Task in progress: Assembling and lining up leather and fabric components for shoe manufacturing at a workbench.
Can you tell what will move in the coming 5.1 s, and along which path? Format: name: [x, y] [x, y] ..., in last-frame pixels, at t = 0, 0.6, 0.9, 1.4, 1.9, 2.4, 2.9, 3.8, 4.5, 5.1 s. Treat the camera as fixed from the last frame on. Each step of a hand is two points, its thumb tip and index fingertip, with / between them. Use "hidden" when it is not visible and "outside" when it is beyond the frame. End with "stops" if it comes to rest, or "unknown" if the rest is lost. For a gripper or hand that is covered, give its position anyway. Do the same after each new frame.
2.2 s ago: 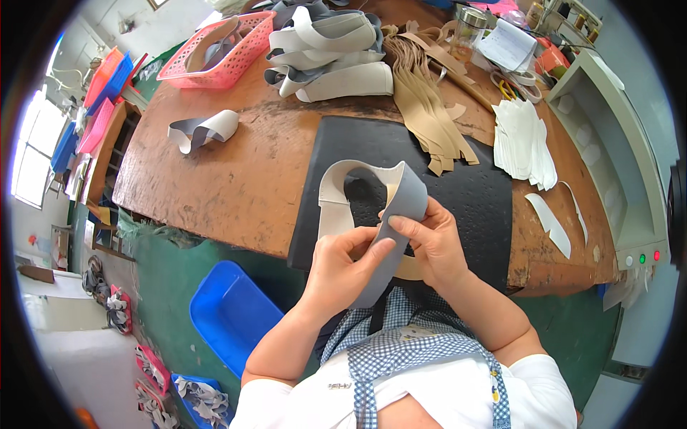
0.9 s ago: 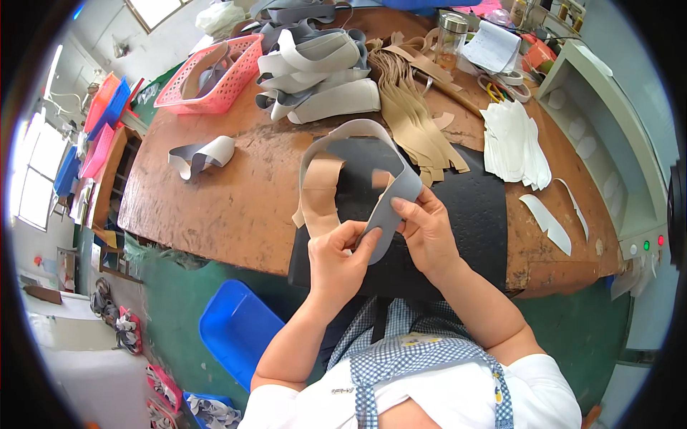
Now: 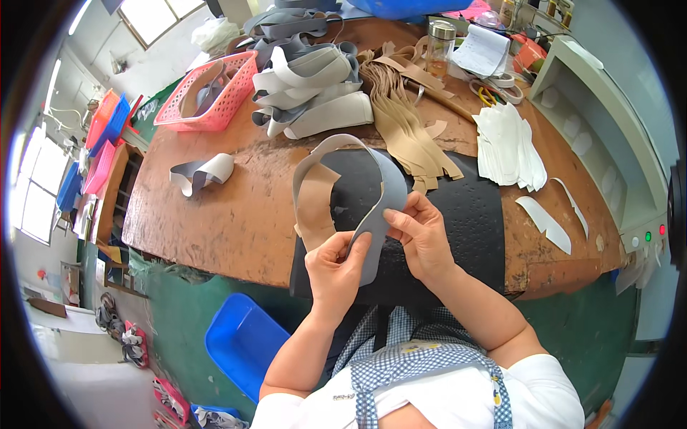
grey leather shoe upper with tan lining: [381, 209] [367, 212] [370, 223] [388, 221] [383, 212] [375, 226] [368, 230] [364, 233] [366, 233] [375, 233]
left hand: [366, 236]/[367, 238] [361, 261]/[359, 253] [367, 243]/[352, 235] [376, 219]/[382, 213] [378, 225]/[375, 211] [359, 244]/[377, 219] [349, 236]/[366, 217] [315, 231]/[360, 217] [366, 241]/[370, 222] [351, 250]/[370, 238]
right hand: [392, 212]/[402, 211] [437, 170]/[436, 148] [403, 253]/[402, 227] [436, 262]/[435, 246] [409, 244]/[421, 217] [403, 261]/[407, 244] [392, 261]/[398, 245] [394, 263]/[406, 246] [398, 260]/[412, 256] [406, 258]/[405, 247]

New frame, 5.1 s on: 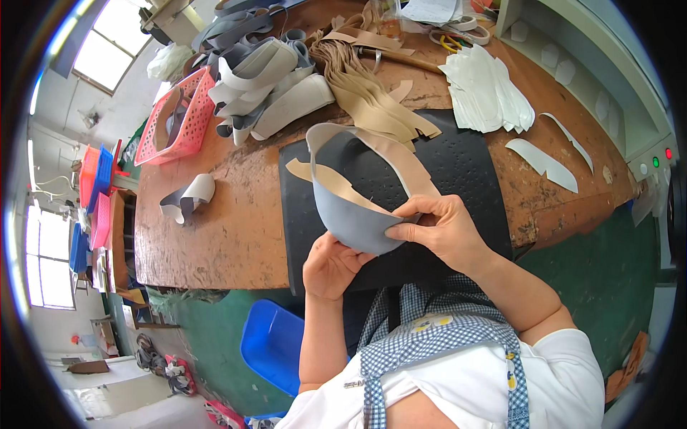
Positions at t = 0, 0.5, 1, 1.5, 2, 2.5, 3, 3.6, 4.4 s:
grey leather shoe upper with tan lining: [354, 217] [353, 224] [346, 235] [344, 237] [337, 225] [336, 221] [340, 220] [339, 230] [346, 234]
left hand: [335, 240]/[351, 223] [330, 231]/[357, 217] [373, 249]/[362, 221] [375, 264]/[362, 239] [363, 259]/[358, 243] [364, 249]/[356, 237] [360, 244]/[355, 230] [348, 245]/[344, 237] [354, 252]/[349, 239]
right hand: [391, 236]/[388, 224] [387, 259]/[389, 241] [385, 257]/[390, 223] [390, 256]/[390, 243] [382, 270]/[386, 257] [380, 255]/[394, 254] [383, 252]/[397, 249] [381, 257]/[389, 253] [378, 251]/[379, 247]

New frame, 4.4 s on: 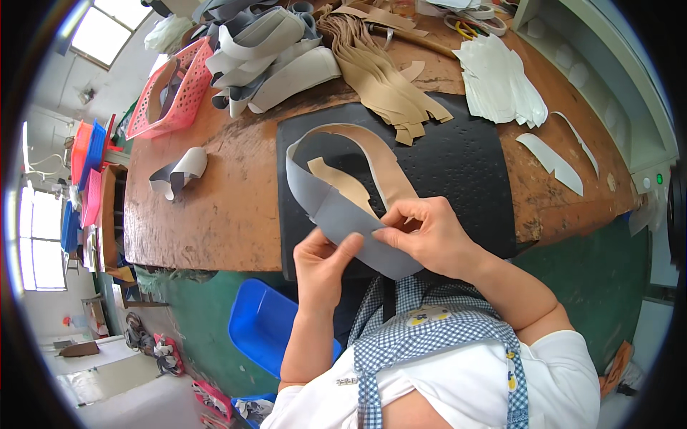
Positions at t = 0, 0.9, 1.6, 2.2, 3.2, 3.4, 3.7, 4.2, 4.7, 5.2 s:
grey leather shoe upper with tan lining: [347, 217] [348, 222] [351, 220] [352, 226] [357, 226] [357, 228] [363, 233] [368, 242] [373, 256] [341, 154]
left hand: [354, 237]/[349, 222] [343, 230]/[344, 227] [358, 236]/[353, 227] [342, 230]/[339, 221] [336, 224]/[337, 217] [327, 216]/[328, 221] [334, 221]/[334, 226] [346, 222]/[336, 227] [323, 199]/[344, 204] [269, 180]/[271, 151]
right hand: [380, 238]/[381, 233] [373, 243]/[371, 233] [370, 233]/[373, 228] [371, 235]/[375, 233] [365, 234]/[366, 229] [365, 234]/[366, 230] [359, 233]/[363, 228] [357, 231]/[362, 227] [368, 98]/[371, 106] [428, 149]/[414, 126]

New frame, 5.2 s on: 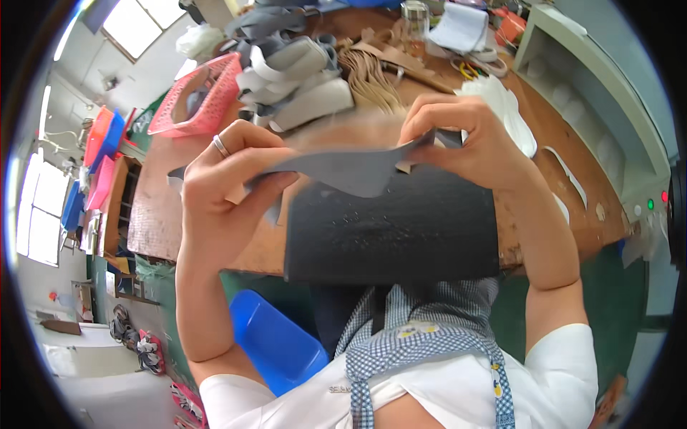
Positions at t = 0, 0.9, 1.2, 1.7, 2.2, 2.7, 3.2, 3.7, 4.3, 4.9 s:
grey leather shoe upper with tan lining: [349, 166] [408, 230] stops
left hand: [291, 179]/[297, 156] [359, 301]/[369, 276] [367, 297]/[375, 277] [369, 295]/[375, 279] [371, 294]/[375, 280] [386, 290]/[387, 272] [379, 292]/[381, 276] [379, 293]/[382, 279] [373, 296]/[378, 280] [370, 297]/[372, 279]
right hand: [418, 170]/[406, 150] [411, 273]/[406, 256] [400, 279]/[391, 265] [405, 281]/[393, 265] [403, 280]/[393, 267] [404, 265]/[398, 252] [401, 274]/[392, 259] [400, 278]/[390, 263] [398, 282]/[387, 264] [394, 291]/[383, 269]

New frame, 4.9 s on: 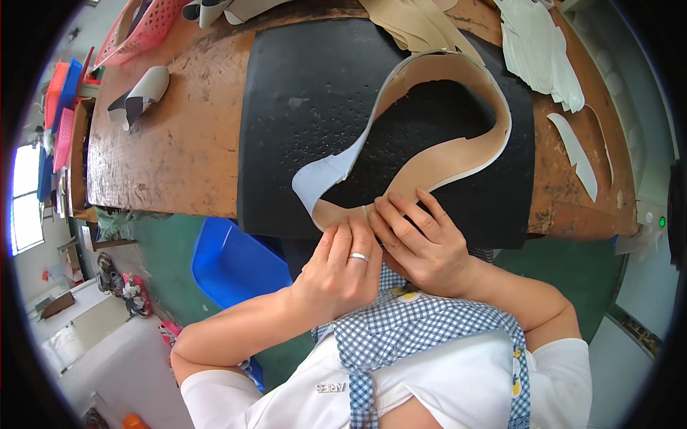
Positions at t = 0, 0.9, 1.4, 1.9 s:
left hand: [357, 253]/[361, 229] [342, 233]/[336, 213] [343, 249]/[348, 230] [332, 223]/[335, 214]
right hand: [389, 247]/[378, 217] [382, 241]/[369, 217] [380, 242]/[371, 225] [371, 242]/[363, 222]

